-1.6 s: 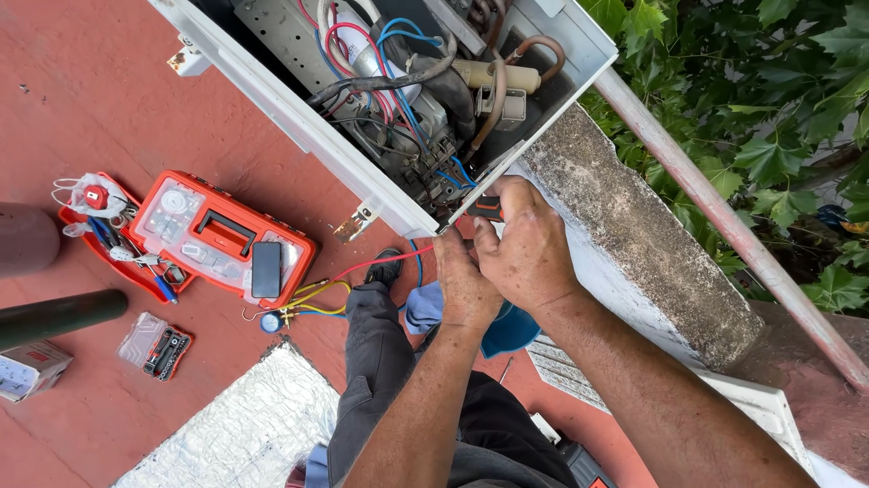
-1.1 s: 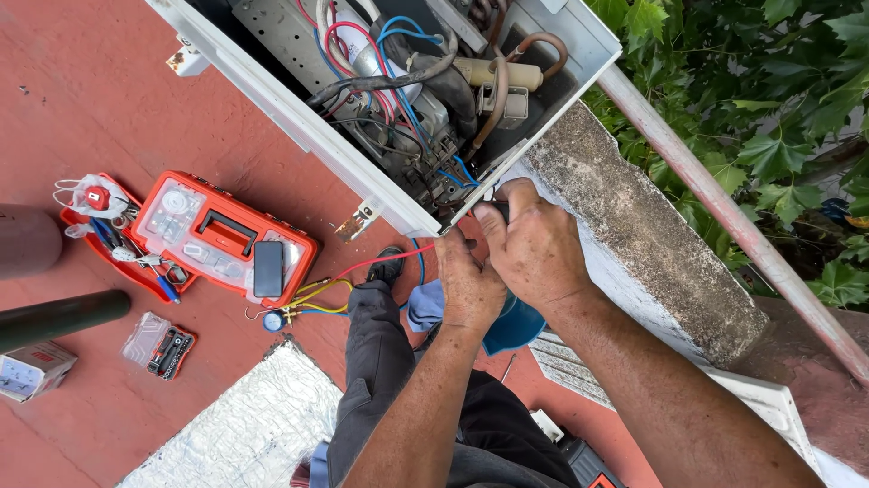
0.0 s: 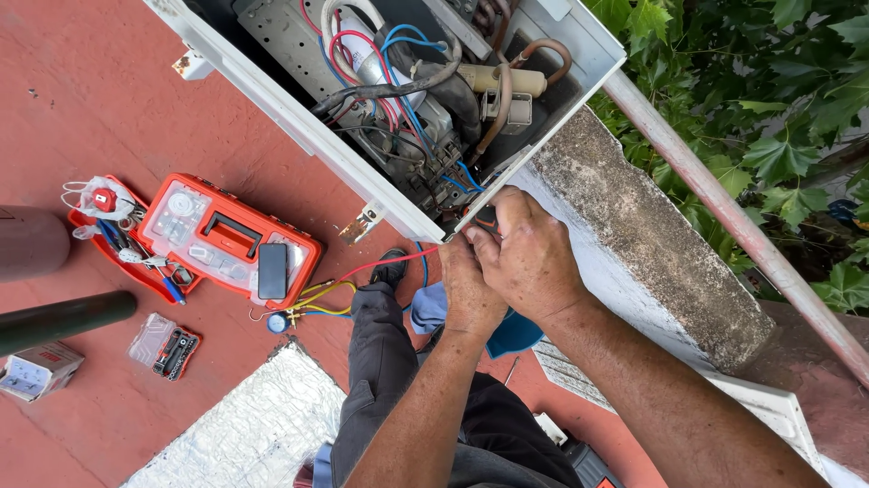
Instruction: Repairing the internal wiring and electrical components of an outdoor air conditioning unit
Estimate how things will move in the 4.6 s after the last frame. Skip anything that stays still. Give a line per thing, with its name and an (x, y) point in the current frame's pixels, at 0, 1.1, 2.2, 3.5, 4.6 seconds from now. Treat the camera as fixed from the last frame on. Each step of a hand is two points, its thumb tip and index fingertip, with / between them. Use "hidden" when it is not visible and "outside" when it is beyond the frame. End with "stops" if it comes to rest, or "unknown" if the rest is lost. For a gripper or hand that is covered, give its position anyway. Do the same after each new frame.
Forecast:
left hand: (502, 246)/(456, 213) (503, 248)/(471, 227) (498, 237)/(478, 234) (484, 269)/(487, 245) (479, 265)/(465, 199)
right hand: (476, 230)/(492, 205) (476, 230)/(497, 195) (484, 227)/(493, 199) (471, 233)/(494, 231) (453, 210)/(465, 208)

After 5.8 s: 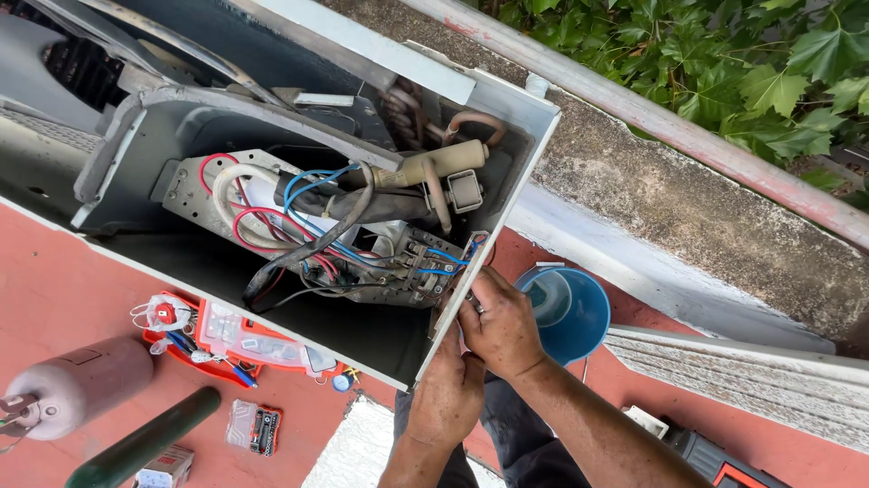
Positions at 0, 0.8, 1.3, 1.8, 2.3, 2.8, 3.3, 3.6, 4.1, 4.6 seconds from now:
black and orange screwdriver: (475, 304) (488, 276) (492, 271) (487, 267) (481, 266) (481, 267) (479, 270) (479, 282) (457, 271) (460, 266)
left hand: (472, 356)/(456, 286) (477, 358)/(450, 288) (489, 351)/(447, 297) (458, 354)/(440, 292) (401, 315)/(428, 272) (401, 298)/(433, 267) (416, 283)/(423, 273) (410, 280)/(429, 269) (400, 278)/(441, 254) (407, 271)/(447, 242)
right hand: (463, 297)/(461, 280) (471, 267)/(468, 274) (480, 262)/(482, 277) (474, 260)/(477, 270) (468, 259)/(488, 277) (471, 260)/(478, 267) (472, 260)/(474, 267) (471, 268)/(469, 269) (456, 274)/(460, 270) (456, 273)/(460, 270)

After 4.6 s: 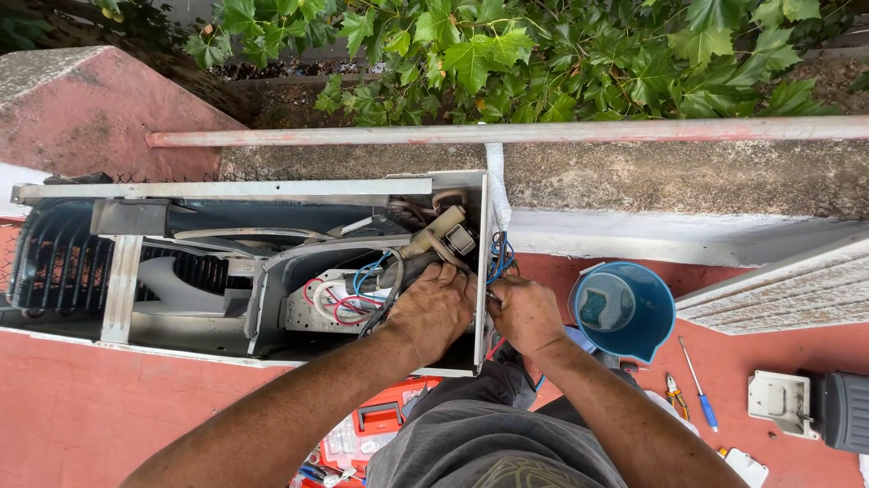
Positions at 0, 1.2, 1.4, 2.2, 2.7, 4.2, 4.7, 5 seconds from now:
right hand: (492, 302)/(495, 299) (486, 301)/(495, 303) (490, 300)/(498, 304) (491, 300)/(495, 298) (491, 303)/(495, 298) (517, 313)/(509, 294) stops

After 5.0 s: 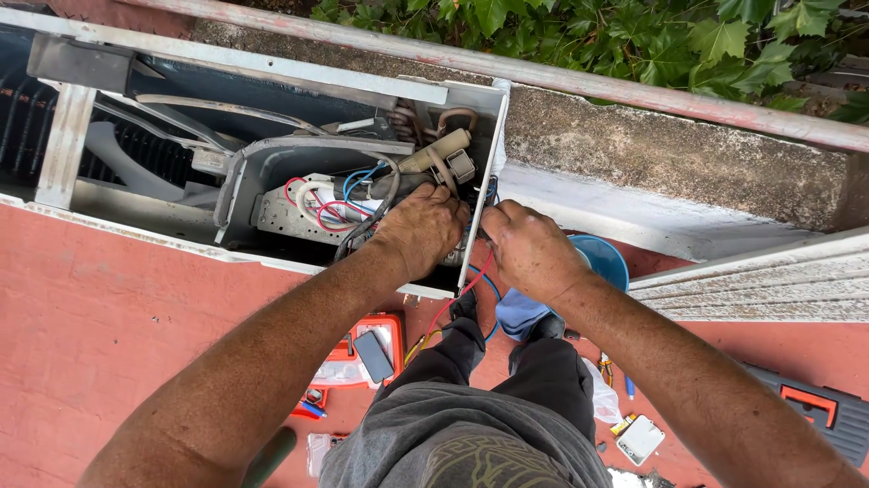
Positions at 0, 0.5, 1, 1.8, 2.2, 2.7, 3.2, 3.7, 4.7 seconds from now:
left hand: (446, 233)/(456, 217) (443, 235)/(458, 217) (441, 235)/(459, 215) (445, 234)/(460, 211) (442, 234)/(461, 212) (489, 217)/(507, 208) (506, 217)/(503, 215) (498, 215)/(494, 212) (461, 180)/(448, 172)
right hand: (490, 248)/(491, 231) (489, 242)/(493, 216) (487, 239)/(493, 218) (462, 229)/(477, 211) (470, 231)/(479, 215) (460, 232)/(477, 220) (470, 226)/(488, 223) (481, 224)/(490, 227) (473, 238)/(485, 215)

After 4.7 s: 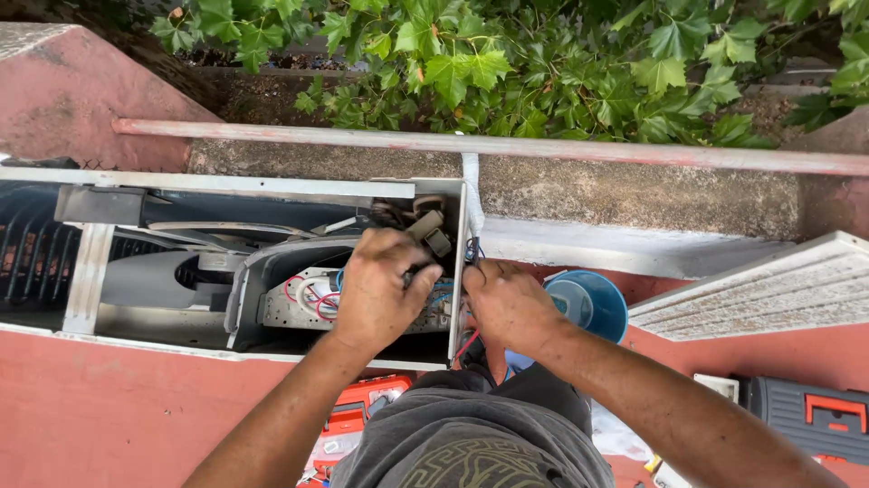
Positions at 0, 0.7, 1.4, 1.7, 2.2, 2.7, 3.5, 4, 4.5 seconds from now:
left hand: (440, 267)/(428, 261) (386, 290)/(380, 294) (369, 290)/(366, 301) (368, 292)/(366, 301) (363, 290)/(363, 299) (365, 289)/(363, 299) (369, 293)/(365, 302) (373, 291)/(370, 301) (377, 294)/(372, 302)
right hand: (462, 308)/(469, 286) (477, 317)/(484, 289) (482, 308)/(480, 293) (476, 316)/(478, 294) (473, 313)/(479, 298) (485, 305)/(484, 296) (482, 301)/(479, 290) (489, 306)/(486, 293) (474, 310)/(481, 308)

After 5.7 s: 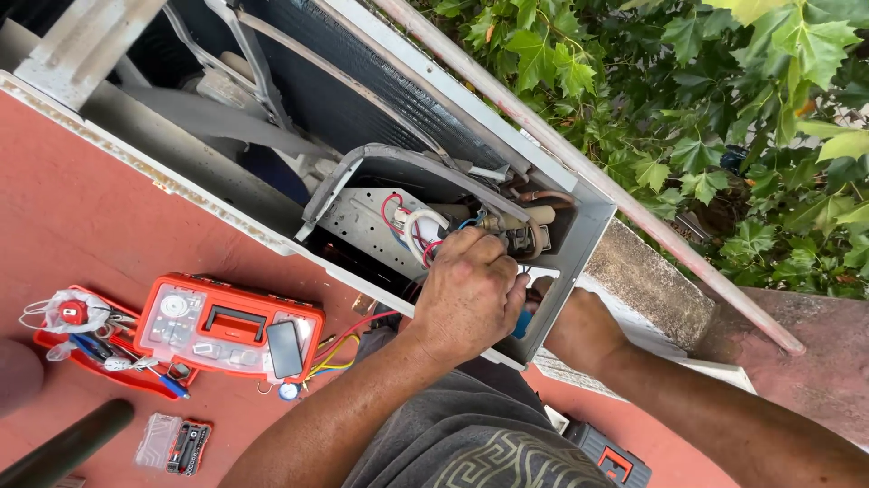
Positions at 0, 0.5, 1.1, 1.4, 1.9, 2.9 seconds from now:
left hand: (527, 279)/(508, 280) (527, 275)/(507, 279) (510, 261)/(493, 269) (504, 256)/(487, 268) (499, 252)/(484, 266) (499, 248)/(480, 271)
right hand: (551, 321)/(535, 304) (523, 300)/(535, 299) (537, 344)/(541, 314) (533, 305)/(543, 318) stops

